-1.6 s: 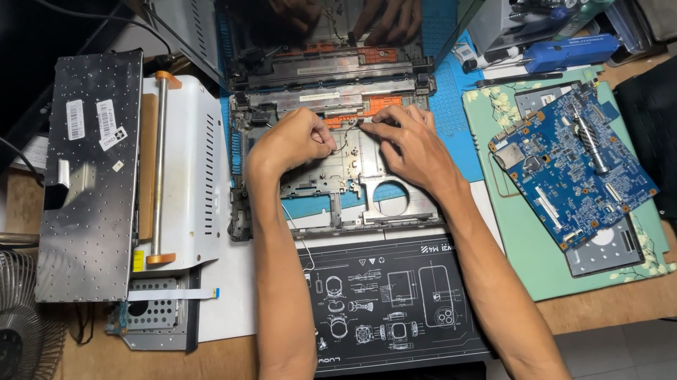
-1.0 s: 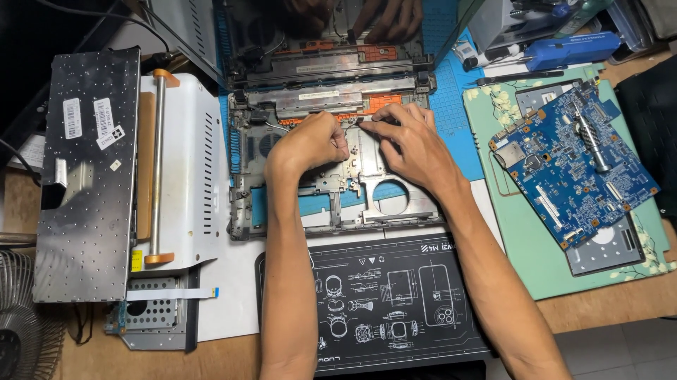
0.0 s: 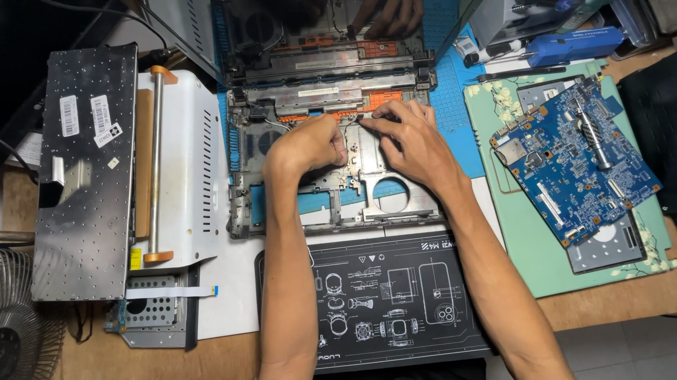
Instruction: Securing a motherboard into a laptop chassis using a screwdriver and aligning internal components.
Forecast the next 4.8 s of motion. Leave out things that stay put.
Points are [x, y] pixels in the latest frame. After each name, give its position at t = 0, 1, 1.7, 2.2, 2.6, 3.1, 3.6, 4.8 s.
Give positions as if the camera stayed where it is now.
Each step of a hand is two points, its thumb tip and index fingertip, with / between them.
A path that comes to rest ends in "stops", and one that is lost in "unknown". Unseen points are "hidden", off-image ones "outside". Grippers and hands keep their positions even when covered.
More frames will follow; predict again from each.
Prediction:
left hand: [339, 163]/[339, 161] [345, 172]/[345, 167] [342, 182]/[343, 191] [349, 200]/[350, 197] [353, 207]/[355, 203] [342, 214]/[359, 209] [268, 187]/[276, 181] [275, 185]/[272, 176]

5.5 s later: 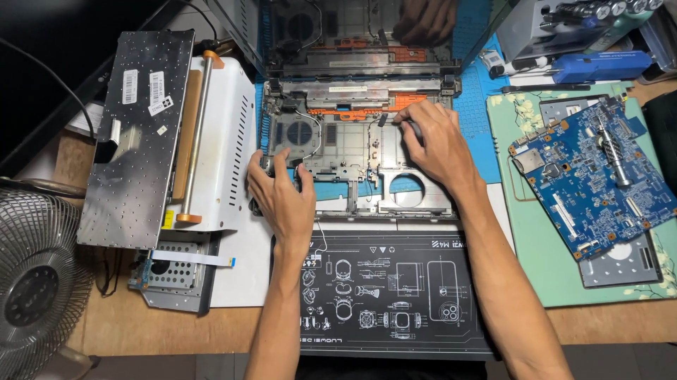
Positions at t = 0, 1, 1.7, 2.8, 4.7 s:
left hand: [298, 169]/[288, 154] [299, 170]/[291, 155] [298, 169]/[290, 156] [300, 170]/[291, 154] [324, 179]/[308, 162]
right hand: [404, 127]/[400, 124] [403, 127]/[399, 124] [485, 88]/[486, 76] [469, 89]/[462, 81] unknown

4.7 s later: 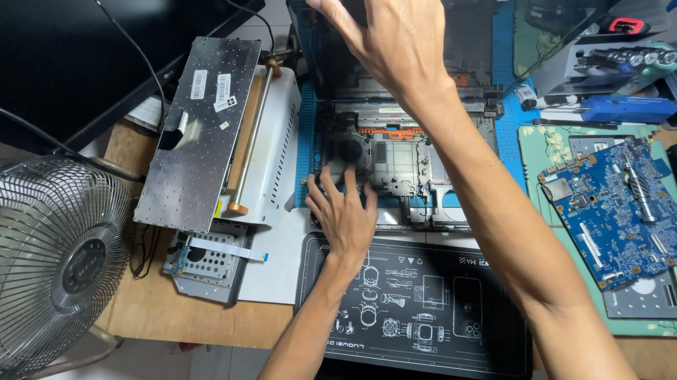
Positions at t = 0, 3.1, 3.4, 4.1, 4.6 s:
open laptop chassis with screen: [404, 148] [414, 152] [415, 152] [418, 151] [423, 148]
left hand: [365, 187]/[351, 170] [368, 183]/[355, 164] [329, 94]/[330, 66] [322, 78]/outside [322, 79]/[356, 4]

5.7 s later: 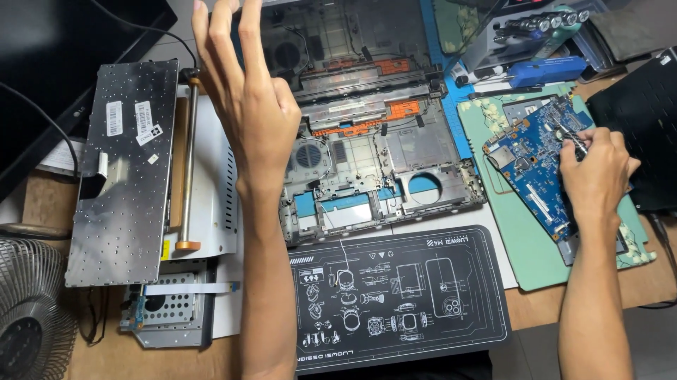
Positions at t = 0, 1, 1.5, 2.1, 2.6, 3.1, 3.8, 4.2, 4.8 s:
open laptop chassis with screen: [368, 142] [392, 140] [394, 142] [373, 148] [360, 148] [354, 148] [343, 135] [337, 140] [366, 135]
blue motherboard: [550, 164] [562, 165] [559, 163] [563, 160] [565, 158] [513, 165] [343, 182] [340, 185] [350, 180]
black and silver screwdriver: [571, 138] [626, 195] [634, 192] [650, 201] [633, 210] [615, 176] [412, 125] [406, 125] [412, 122]
left hand: [248, 89]/outside [250, 90]/[267, 1] [251, 87]/[267, 1] [242, 76]/[243, 1] [236, 79]/[242, 27] [233, 76]/[254, 61] [224, 74]/[248, 62] [217, 79]/[242, 65] [306, 129]/[307, 116]
right hand: [568, 143]/[583, 137] [586, 192]/[621, 211] [571, 189]/[622, 207] [599, 186]/[635, 198] [622, 187]/[643, 192] [583, 169]/[606, 172] [388, 142]/[404, 135] [381, 144]/[400, 138] [390, 140]/[403, 133]

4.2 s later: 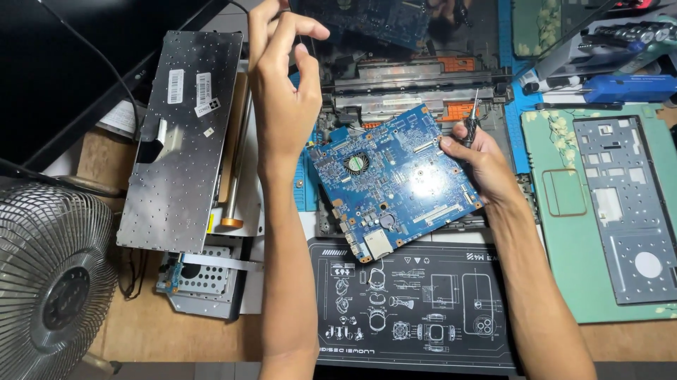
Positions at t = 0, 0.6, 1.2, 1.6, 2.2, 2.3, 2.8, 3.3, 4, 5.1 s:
blue motherboard: [395, 180] [402, 178] [398, 174] [398, 169] [397, 165] [397, 163] [392, 163] [385, 167] stops
left hand: [295, 55]/[324, 43] [359, 117]/[360, 104] [336, 107]/[338, 106] [325, 114]/[333, 109] stops
right hand: [439, 143]/[460, 139] [447, 140]/[463, 134] [446, 138]/[461, 134] [448, 135]/[462, 131] [456, 133]/[470, 129] [456, 134]/[470, 131] [451, 137]/[466, 133] [448, 140]/[459, 142] [448, 139]/[458, 145] [458, 133]/[462, 146]

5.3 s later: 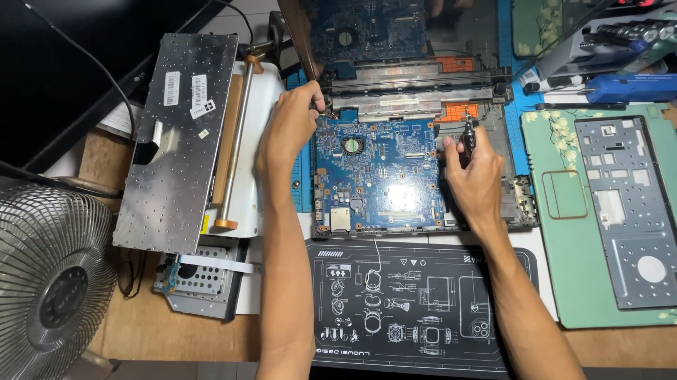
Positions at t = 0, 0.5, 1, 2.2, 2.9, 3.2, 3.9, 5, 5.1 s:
left hand: [317, 114]/[324, 113] [316, 113]/[321, 105] [318, 113]/[322, 111] [318, 113]/[321, 115] [316, 119]/[322, 119] [318, 125]/[322, 122] [315, 117]/[332, 104] [329, 112]/[334, 112] [331, 113]/[336, 114]

